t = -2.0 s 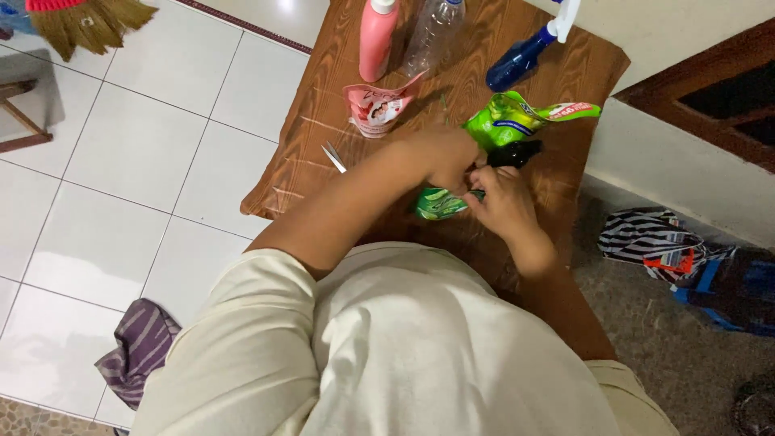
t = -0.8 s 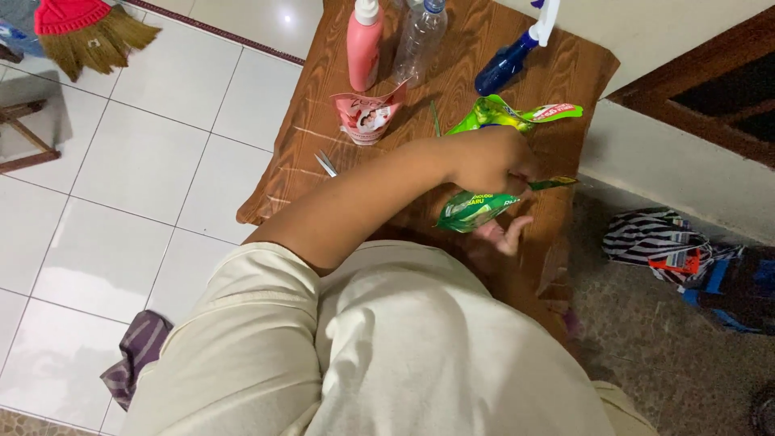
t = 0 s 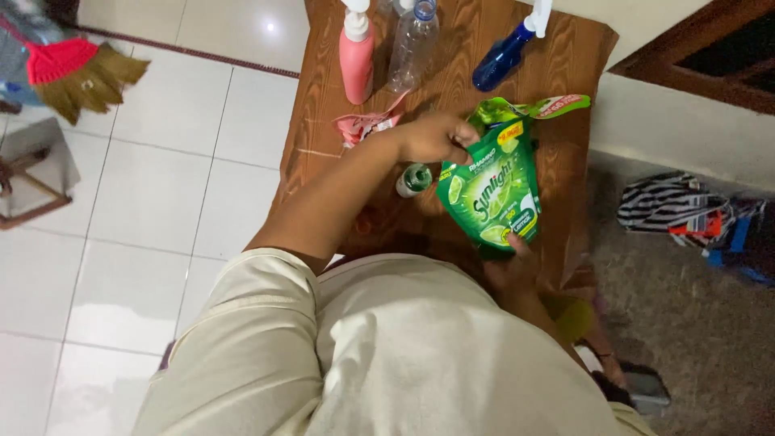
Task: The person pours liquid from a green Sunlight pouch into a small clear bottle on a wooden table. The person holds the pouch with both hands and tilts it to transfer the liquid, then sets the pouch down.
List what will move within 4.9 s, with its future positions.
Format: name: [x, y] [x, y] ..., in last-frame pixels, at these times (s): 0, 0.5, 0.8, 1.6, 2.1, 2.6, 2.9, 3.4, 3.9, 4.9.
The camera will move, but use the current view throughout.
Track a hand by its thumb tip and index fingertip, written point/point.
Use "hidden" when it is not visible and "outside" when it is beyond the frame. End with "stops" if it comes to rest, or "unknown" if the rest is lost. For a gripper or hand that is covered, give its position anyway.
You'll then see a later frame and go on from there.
green Sunlight refill pouch: [493, 190] [487, 190] [494, 183] [488, 171] [492, 170] stops
left hand: [473, 165]/[466, 157] [458, 158]/[462, 146] [455, 154]/[450, 147] [442, 149]/[448, 141] stops
right hand: [515, 222]/[501, 217] [498, 230]/[496, 219] [513, 219]/[515, 212] [510, 200]/[515, 198] [512, 200]/[542, 186] [509, 195]/[528, 184] [510, 197]/[527, 184] [512, 198]/[530, 185] [512, 201]/[530, 191] [510, 197]/[533, 185]

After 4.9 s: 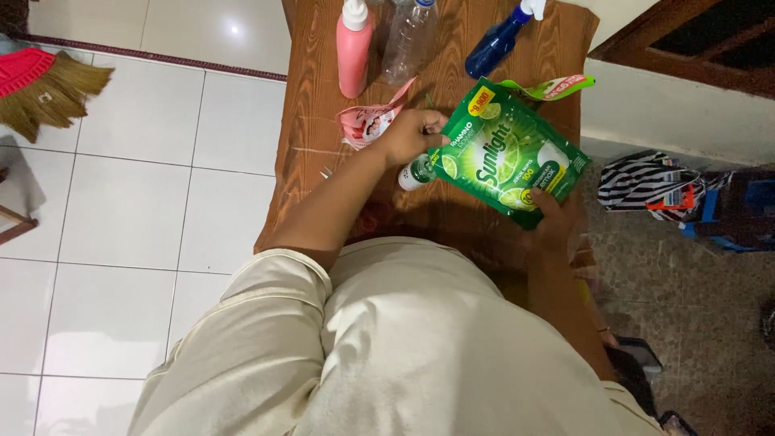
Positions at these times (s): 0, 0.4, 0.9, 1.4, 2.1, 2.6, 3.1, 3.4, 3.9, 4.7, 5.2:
green Sunlight refill pouch: [506, 154] [506, 155] [501, 162] [507, 159] [505, 156] [509, 152] [512, 148] [512, 145] [512, 146] [517, 137] [512, 138]
left hand: [447, 142]/[451, 134] [452, 142]/[456, 133] [464, 137]/[467, 123] [465, 135]/[471, 121] [455, 144]/[462, 130] [449, 143]/[456, 132] [445, 142]/[450, 132] [449, 137]/[454, 127] [460, 137]/[464, 122] [458, 134]/[462, 122] [441, 136]/[443, 124]
right hand: [526, 181]/[547, 167] [521, 185]/[542, 176] [532, 182]/[526, 181] [538, 183]/[535, 179] [538, 179]/[536, 174] [526, 182]/[542, 169] [529, 173]/[555, 151] [537, 183]/[545, 175] [540, 179]/[548, 167] [552, 167]/[566, 153] [544, 169]/[568, 152]

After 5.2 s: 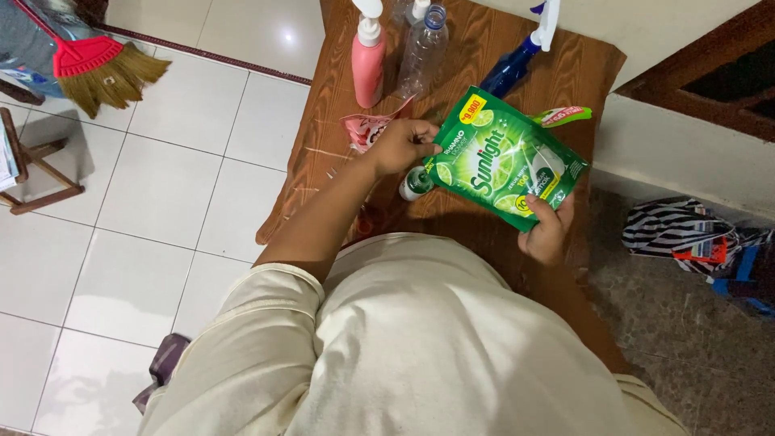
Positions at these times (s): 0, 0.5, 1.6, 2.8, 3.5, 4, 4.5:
left hand: [438, 150]/[442, 139] [441, 152]/[445, 142] [454, 148]/[462, 135] [443, 151]/[448, 141] [441, 151]/[447, 141] [439, 150]/[444, 139] [453, 144]/[456, 134]

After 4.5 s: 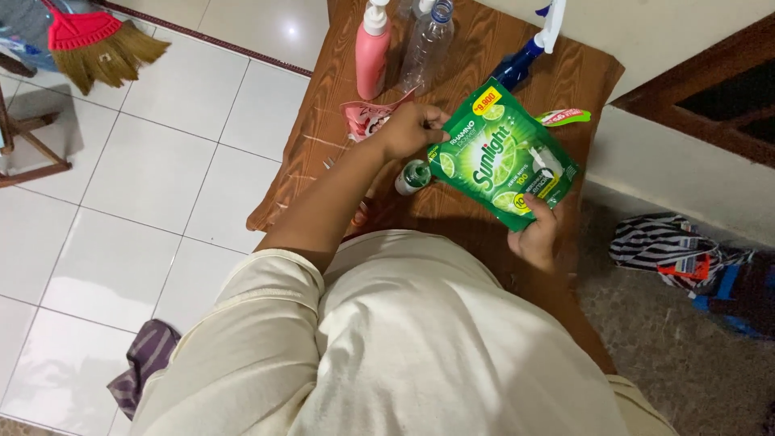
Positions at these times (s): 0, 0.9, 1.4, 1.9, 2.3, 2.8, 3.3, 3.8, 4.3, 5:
left hand: [452, 140]/[455, 130] [454, 141]/[461, 128] [456, 145]/[460, 135] [449, 147]/[455, 137] [445, 148]/[452, 137] [442, 147]/[448, 137] [442, 147]/[448, 137] [438, 142]/[444, 133] [434, 142]/[440, 133] [450, 140]/[455, 130]

